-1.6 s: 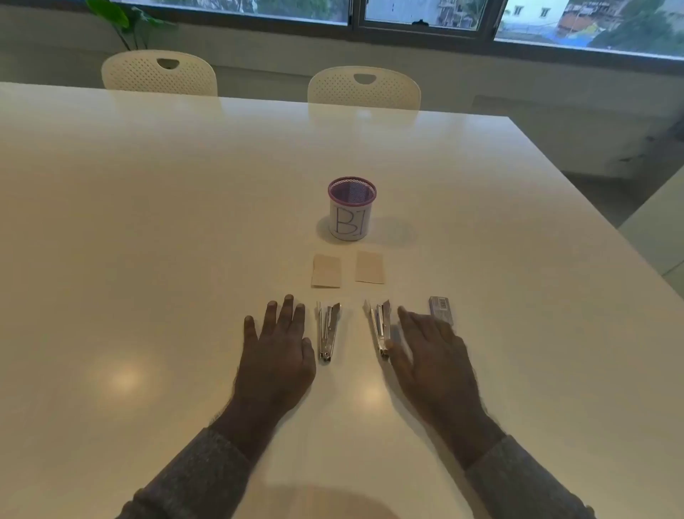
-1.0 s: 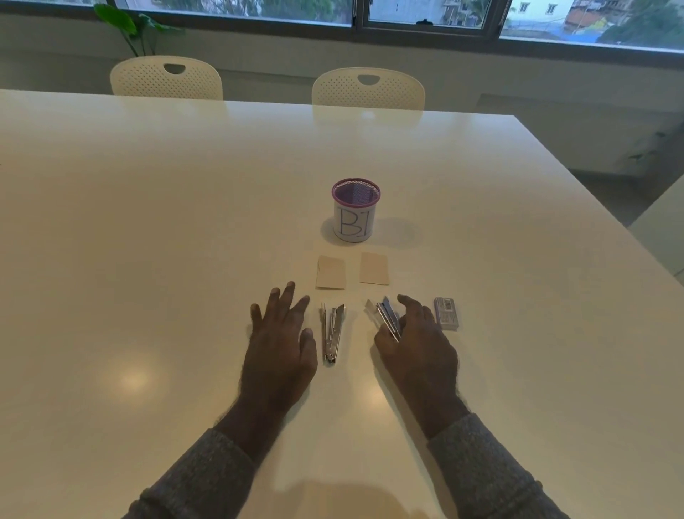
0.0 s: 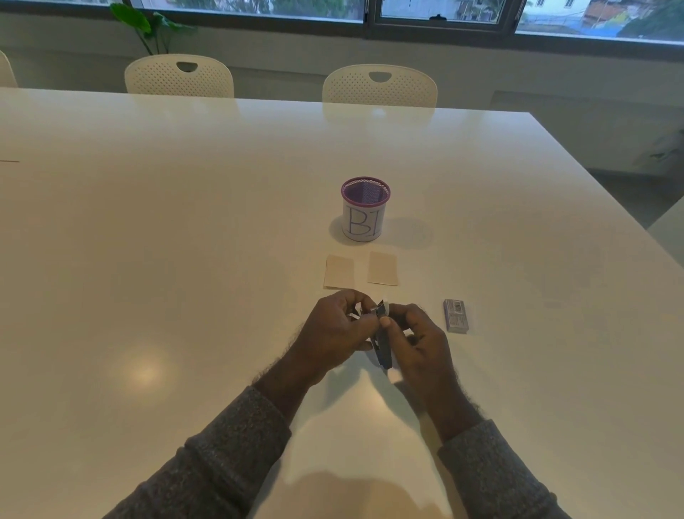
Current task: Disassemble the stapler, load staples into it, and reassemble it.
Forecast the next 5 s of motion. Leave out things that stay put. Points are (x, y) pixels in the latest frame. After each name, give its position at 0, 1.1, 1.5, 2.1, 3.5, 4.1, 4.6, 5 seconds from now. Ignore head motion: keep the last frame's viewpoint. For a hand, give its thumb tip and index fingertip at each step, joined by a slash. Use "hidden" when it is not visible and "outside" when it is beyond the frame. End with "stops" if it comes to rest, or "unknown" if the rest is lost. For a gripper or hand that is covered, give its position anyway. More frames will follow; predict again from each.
silver metal stapler: (382, 336) (375, 312) (379, 331) (383, 346) (393, 357) stops
small staple box: (455, 316) (455, 316) (455, 316) (455, 316) (455, 316) (459, 315) (421, 285) (394, 279)
left hand: (381, 314)/(376, 314) (356, 291)/(366, 281) (370, 299)/(385, 291) (380, 310)/(395, 310) (399, 307)/(385, 307) (394, 284)/(389, 270) (412, 285)/(407, 268) (391, 273)/(397, 265)
right hand: (385, 317)/(381, 309) (409, 326)/(416, 312) (394, 306)/(385, 284) (387, 306)/(385, 284) (394, 355)/(394, 342) (451, 331)/(452, 295) (418, 309)/(430, 257) (404, 308)/(400, 276)

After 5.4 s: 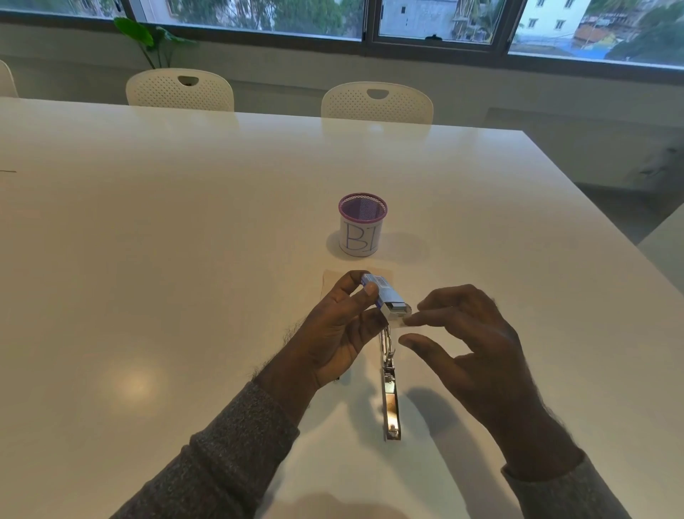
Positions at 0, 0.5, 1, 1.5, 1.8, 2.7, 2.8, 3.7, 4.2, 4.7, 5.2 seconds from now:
small staple box: (387, 296) (395, 302) (393, 309) (393, 306) (390, 302) (389, 303) (389, 302) (416, 314) (436, 333) (428, 335) (428, 335)
left hand: (371, 288)/(382, 274) (382, 297)/(385, 282) (385, 305)/(388, 288) (386, 305)/(391, 288) (384, 300)/(390, 286) (378, 292)/(387, 283) (377, 293)/(388, 282) (393, 308)/(395, 291) (302, 318)/(306, 301) (302, 328)/(298, 301) (302, 328)/(297, 301)
right hand: (406, 337)/(410, 320) (414, 315)/(417, 319) (405, 318)/(420, 328) (411, 315)/(416, 317) (411, 312)/(413, 318) (421, 319)/(422, 318) (407, 337)/(413, 327) (423, 336)/(419, 295) (432, 341)/(441, 314) (426, 328)/(412, 321) (391, 330)/(382, 324)

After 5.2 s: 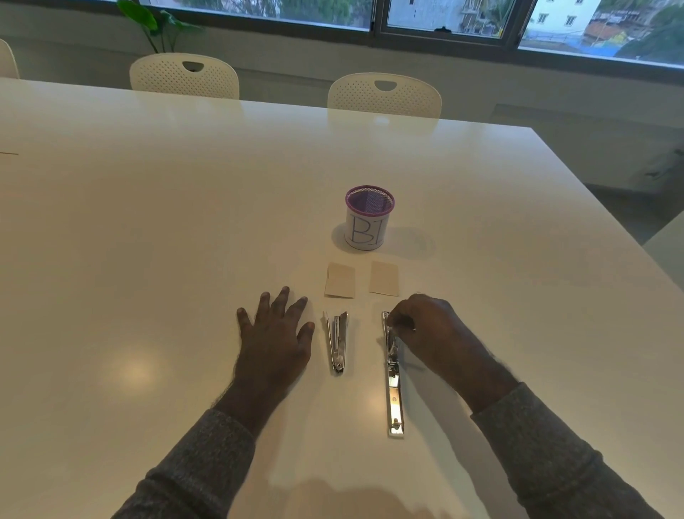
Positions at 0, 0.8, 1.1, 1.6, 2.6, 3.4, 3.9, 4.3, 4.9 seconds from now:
silver metal stapler: (393, 371) (393, 371) (390, 369) (396, 368) (408, 363) (383, 350) (395, 346) (395, 351) (399, 347)
left hand: (307, 320)/(301, 293) (307, 319)/(302, 292) (307, 320)/(302, 293) (299, 311)/(301, 286) (384, 346)/(397, 345) (364, 320)/(358, 290) (388, 340)/(389, 315) (391, 351)/(380, 333) (403, 346)/(396, 340)
right hand: (397, 325)/(387, 318) (387, 330)/(380, 316) (384, 341)/(388, 336) (391, 335)/(394, 345) (396, 331)/(394, 332) (406, 410)/(405, 371) (415, 330)/(407, 313) (406, 340)/(388, 340) (394, 347)/(396, 344)

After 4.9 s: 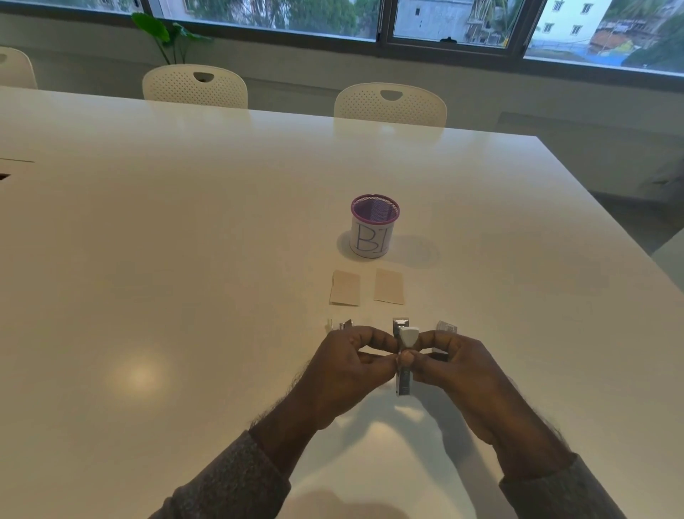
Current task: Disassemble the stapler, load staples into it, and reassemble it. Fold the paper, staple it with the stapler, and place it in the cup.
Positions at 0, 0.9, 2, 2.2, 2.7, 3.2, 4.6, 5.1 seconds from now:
silver metal stapler: (404, 356) (397, 344) (401, 361) stops
small tan paper: (389, 287) (389, 287) (405, 270) (417, 248) (406, 266) (408, 275) (410, 304) (413, 310)
left hand: (408, 356)/(401, 348) (384, 292)/(384, 270) (394, 271)/(391, 266) (394, 247)/(392, 252) (398, 278)/(406, 276) (405, 287)/(404, 270) (396, 295)/(397, 282) (401, 293)/(409, 286)
right hand: (398, 356)/(401, 353) (384, 338)/(400, 332) (407, 320)/(414, 314) (419, 296)/(429, 283) (411, 279)/(419, 265) (415, 287)/(421, 269) (419, 304)/(415, 297) (418, 307)/(417, 302)

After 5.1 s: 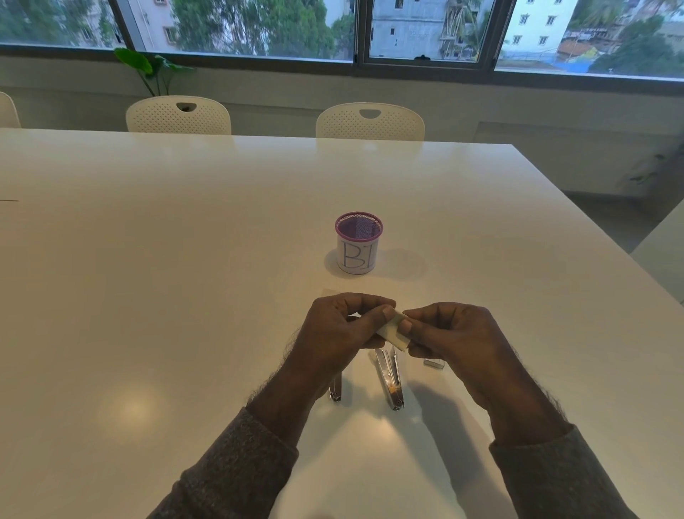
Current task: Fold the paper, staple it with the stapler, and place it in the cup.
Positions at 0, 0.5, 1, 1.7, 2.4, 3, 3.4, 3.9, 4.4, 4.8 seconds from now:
silver metal stapler: (390, 378) (390, 378) (388, 349) (399, 323) (392, 329) (386, 330) (384, 354) (393, 386) stops
small tan paper: (393, 329) (379, 315) (356, 301) (371, 307) (381, 320) (379, 322) (349, 303) (354, 276) (385, 249) (385, 239)
left hand: (386, 309)/(393, 303) (364, 310)/(365, 295) (344, 298)/(341, 276) (360, 297)/(364, 279) (367, 305)/(376, 289) (367, 310)/(373, 294) (337, 298)/(345, 282) (335, 277)/(337, 271) (382, 248)/(370, 240) (369, 245)/(375, 225)
right hand: (403, 323)/(401, 317) (396, 320)/(400, 317) (380, 355)/(387, 332) (388, 331)/(385, 317) (385, 329)/(386, 332) (381, 323)/(382, 333) (372, 354)/(385, 351) (366, 333)/(381, 322) (397, 260)/(397, 250) (399, 250)/(414, 222)

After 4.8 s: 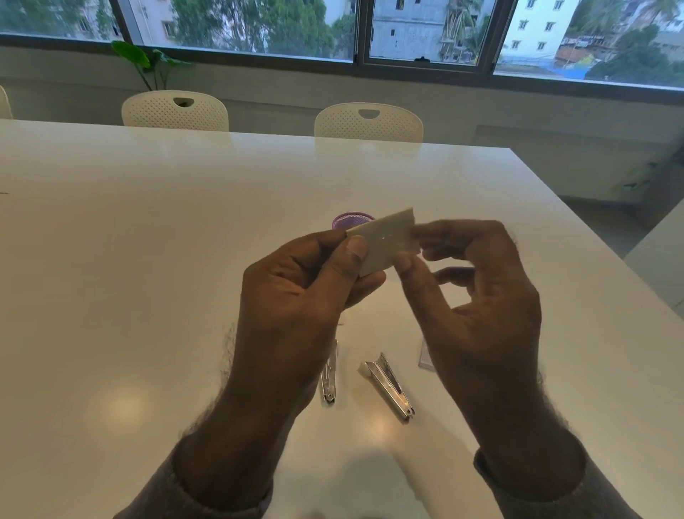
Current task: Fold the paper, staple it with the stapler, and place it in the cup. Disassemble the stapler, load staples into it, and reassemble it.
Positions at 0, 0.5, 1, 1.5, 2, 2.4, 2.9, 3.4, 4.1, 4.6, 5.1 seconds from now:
silver metal stapler: (329, 375) (329, 375) (329, 375) (329, 375) (329, 375) (329, 375) (311, 374) (292, 359) (293, 382) (291, 376) (289, 369)
small tan paper: (384, 241) (396, 262) (368, 276) (349, 319) (361, 220) hidden hidden hidden hidden hidden hidden
left hand: (367, 246)/(374, 226) (374, 265)/(379, 258) (362, 283)/(372, 280) (330, 315)/(341, 311) (293, 336)/(284, 311) (296, 337)/(284, 310) (297, 337)/(285, 311) (320, 331)/(320, 326) (339, 351)/(339, 352) (342, 336)/(345, 337) (341, 327)/(343, 331)
right hand: (398, 252)/(413, 224) (431, 261)/(402, 267) (377, 299)/(375, 287) (365, 310)/(363, 305) (372, 215)/(370, 215) (356, 218)/(355, 221) (308, 358)/(335, 337) (313, 343)/(324, 311) (330, 363)/(337, 342) (337, 348)/(345, 328) (337, 340)/(347, 320)

